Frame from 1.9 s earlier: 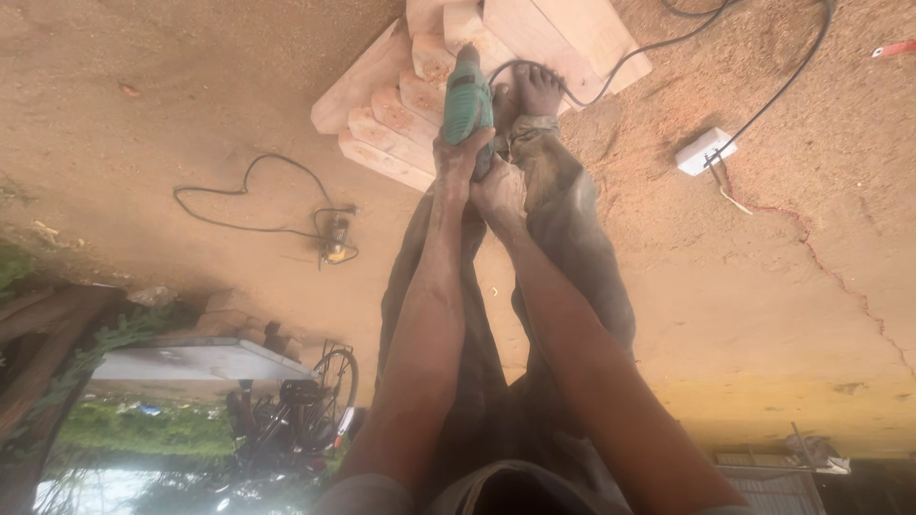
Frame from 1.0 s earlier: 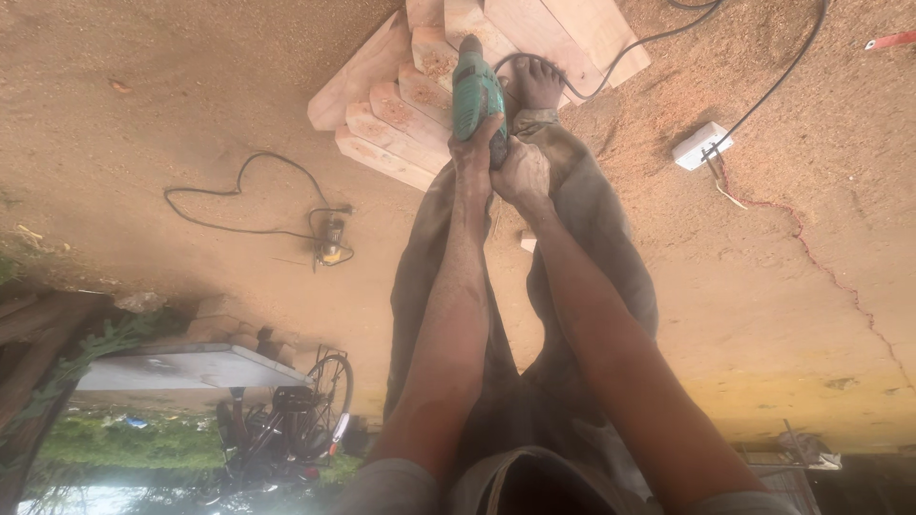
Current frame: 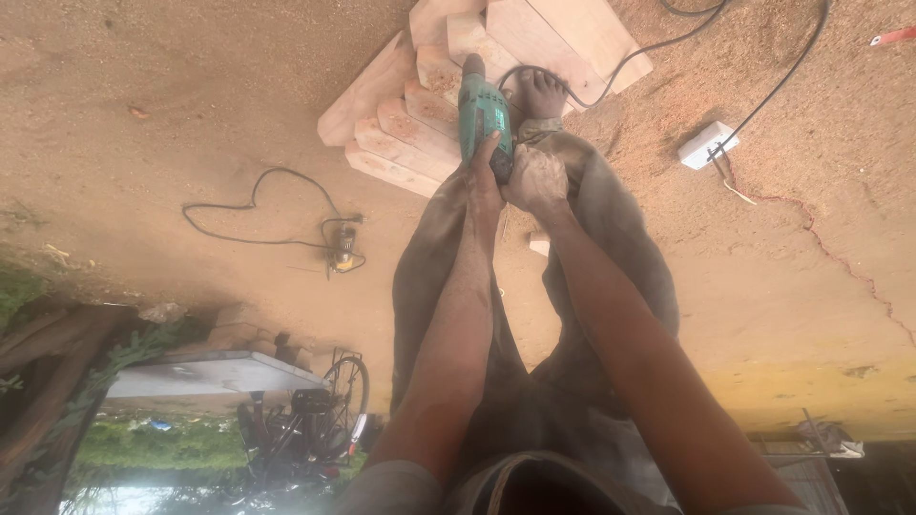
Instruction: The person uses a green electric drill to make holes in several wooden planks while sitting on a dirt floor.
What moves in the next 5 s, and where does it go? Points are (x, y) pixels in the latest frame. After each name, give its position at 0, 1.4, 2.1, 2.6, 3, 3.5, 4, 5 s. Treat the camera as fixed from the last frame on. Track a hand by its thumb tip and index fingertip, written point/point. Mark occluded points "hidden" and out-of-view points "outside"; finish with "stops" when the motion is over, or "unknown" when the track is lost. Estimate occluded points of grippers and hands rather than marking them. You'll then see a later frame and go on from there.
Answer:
green corded electric drill: (482, 114) (487, 112) (511, 90) (509, 91) (510, 92) (504, 95) (503, 95) (523, 68)
left hand: (494, 134)/(498, 127) (504, 137)/(498, 132) (533, 125)/(522, 120) (531, 122)/(524, 123) (531, 120)/(516, 115) (520, 117)/(514, 113) (521, 124)/(515, 121) (557, 95)/(508, 68)
right hand: (505, 184)/(521, 164) (507, 175)/(522, 170) (516, 165)/(535, 160) (515, 164)/(534, 156) (516, 162)/(535, 155) (516, 167)/(534, 154) (509, 166)/(530, 152) (522, 136)/(541, 132)

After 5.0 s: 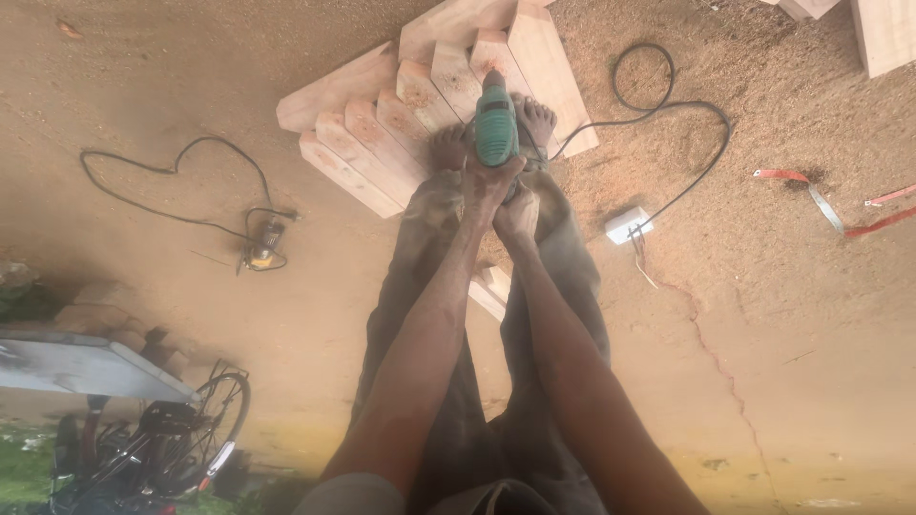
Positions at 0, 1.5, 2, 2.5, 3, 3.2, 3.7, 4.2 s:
left hand: (521, 154)/(482, 121) (505, 156)/(495, 144) (511, 158)/(487, 146) (509, 162)/(494, 155) (510, 165)/(500, 154) (509, 160)/(484, 142) (503, 163)/(488, 154) (513, 166)/(485, 148)
right hand: (484, 182)/(499, 182) (486, 190)/(500, 188) (486, 184)/(501, 185) (486, 190)/(501, 189) (489, 197)/(506, 199) (485, 198)/(508, 187) (489, 199)/(508, 193) (486, 196)/(502, 192)

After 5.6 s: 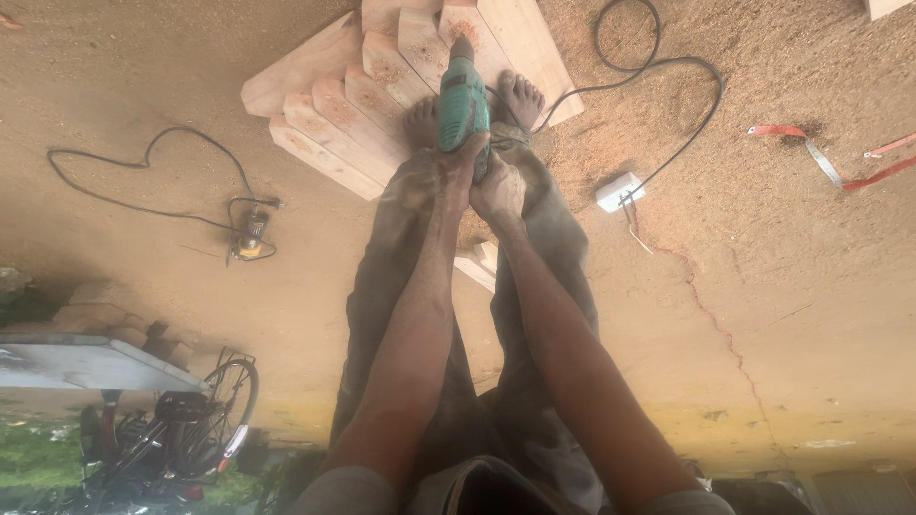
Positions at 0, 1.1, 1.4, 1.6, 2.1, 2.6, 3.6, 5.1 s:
green corded electric drill: (461, 100) (459, 107) (461, 108) (463, 101) (464, 108) (481, 103) (483, 95) (475, 96)
left hand: (484, 132)/(468, 132) (486, 135)/(465, 117) (484, 140)/(460, 139) (487, 130)/(462, 112) (490, 141)/(468, 133) (503, 141)/(474, 124) (505, 138)/(479, 122) (494, 135)/(478, 125)

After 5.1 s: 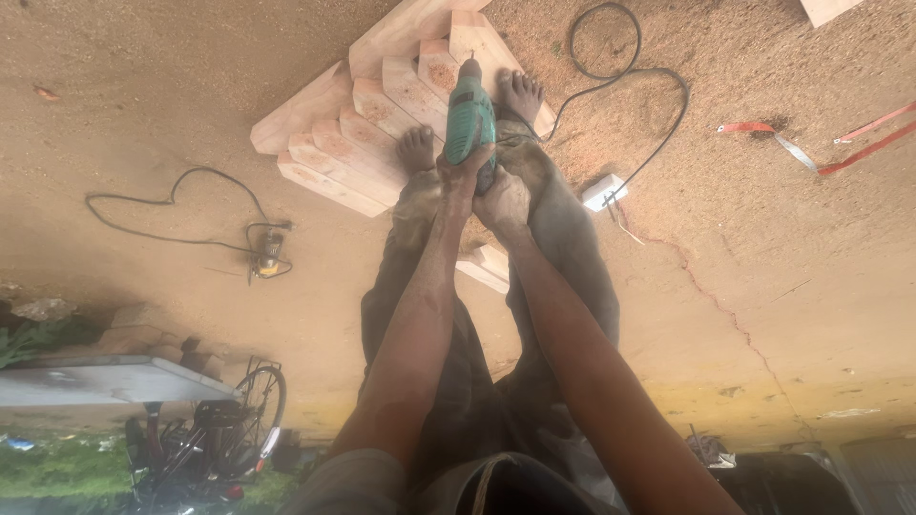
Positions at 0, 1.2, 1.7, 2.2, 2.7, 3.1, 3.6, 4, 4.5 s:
left hand: (489, 152)/(475, 142) (510, 146)/(468, 121) (505, 146)/(474, 134) (502, 143)/(473, 132) (501, 141)/(471, 133) (498, 139)/(472, 131) (485, 144)/(477, 135) (488, 142)/(476, 133) (497, 136)/(472, 132)

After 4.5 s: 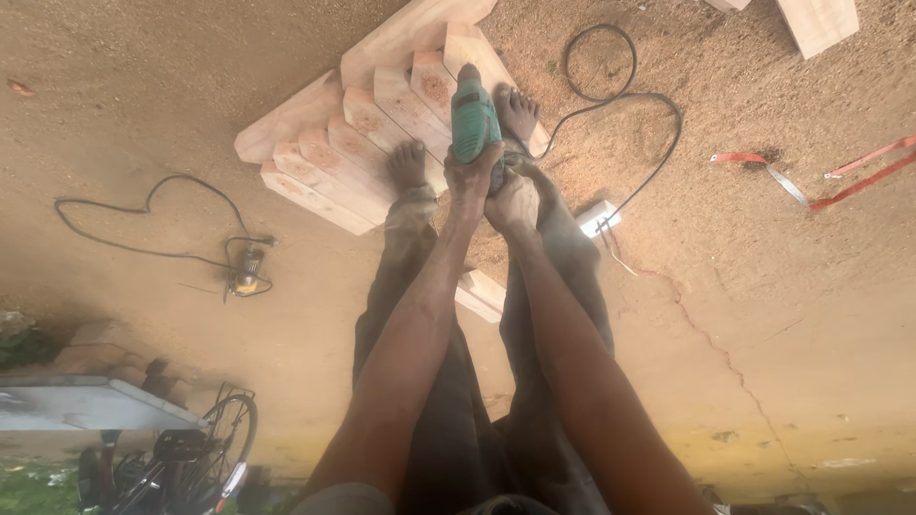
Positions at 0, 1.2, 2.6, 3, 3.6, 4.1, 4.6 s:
left hand: (499, 142)/(472, 138) (489, 144)/(480, 135) (491, 138)/(473, 130) (483, 134)/(471, 126) (488, 142)/(467, 133) (492, 142)/(466, 133) (493, 169)/(471, 153)
right hand: (475, 184)/(494, 180) (474, 180)/(494, 174) (470, 180)/(497, 166) (470, 179)/(495, 169) (465, 180)/(486, 176) (459, 175)/(475, 170) (464, 199)/(482, 193)

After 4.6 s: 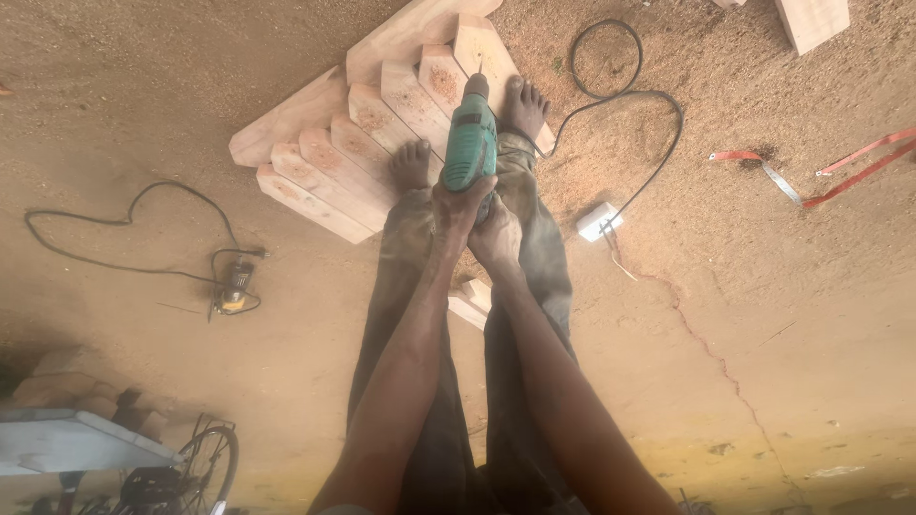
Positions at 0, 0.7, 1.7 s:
green corded electric drill: (471, 137) (578, 195) (757, 179)
left hand: (491, 180)/(467, 165) (569, 261)/(550, 199) (545, 281)/(528, 254)
right hand: (461, 212)/(479, 206) (571, 220)/(560, 204) (712, 196)/(780, 192)

